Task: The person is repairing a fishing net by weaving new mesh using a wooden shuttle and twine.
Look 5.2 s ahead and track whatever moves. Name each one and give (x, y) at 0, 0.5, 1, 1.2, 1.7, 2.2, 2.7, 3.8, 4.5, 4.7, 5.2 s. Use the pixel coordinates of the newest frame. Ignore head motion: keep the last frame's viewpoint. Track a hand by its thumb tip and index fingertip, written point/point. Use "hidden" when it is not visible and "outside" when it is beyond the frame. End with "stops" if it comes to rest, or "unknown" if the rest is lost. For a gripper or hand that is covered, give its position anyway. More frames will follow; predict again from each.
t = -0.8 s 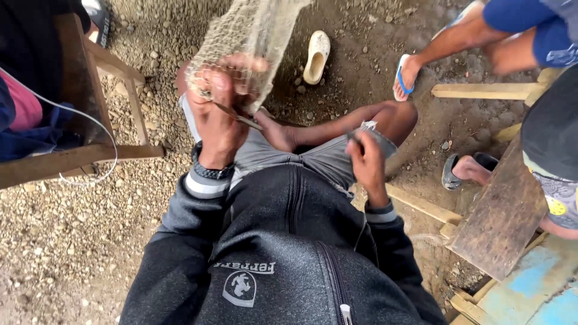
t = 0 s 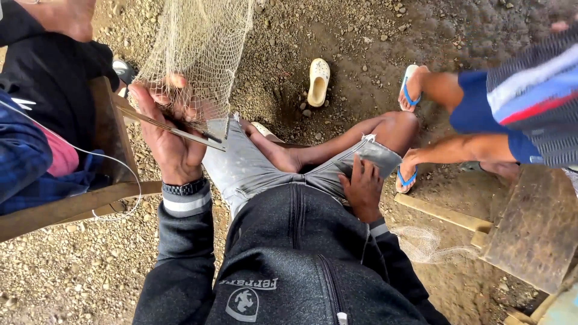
white mesh fishing net: (199, 54) (243, 62) (286, 79) (251, 78) (206, 70) (165, 63) (186, 54) (362, 46) (235, 36) (240, 34) (221, 13)
thin wooden netting shuttle: (173, 129) (260, 146) (300, 135) (341, 141) (389, 147) (378, 162) (379, 158) stops
left hand: (138, 85)/(155, 71) (229, 105)/(250, 110) (293, 115)/(303, 120) (252, 106)/(253, 103) unknown
right hand: (339, 178)/(357, 155) (290, 183)/(295, 143) (295, 149)/(293, 148) (305, 161)/(305, 158) (389, 164)/(393, 166) (377, 163)/(389, 167) (389, 150)/(393, 146) (570, 138)/(566, 112) (394, 72)/(382, 72) (413, 65)/(396, 63) (273, 121)/(264, 132)

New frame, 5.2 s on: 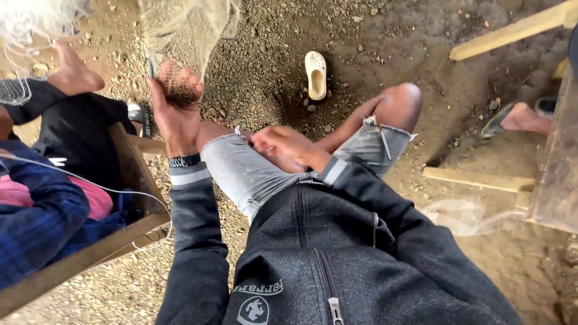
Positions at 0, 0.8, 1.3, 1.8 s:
white mesh fishing net: (185, 41) (276, 53) (411, 20) (313, 16)
left hand: (148, 80)/(168, 64) (224, 73)/(242, 56) (218, 5)/outside (338, 50)/(370, 38)
right hand: (260, 130)/(257, 142) (362, 117)/(345, 102) outside (420, 43)/(374, 46)

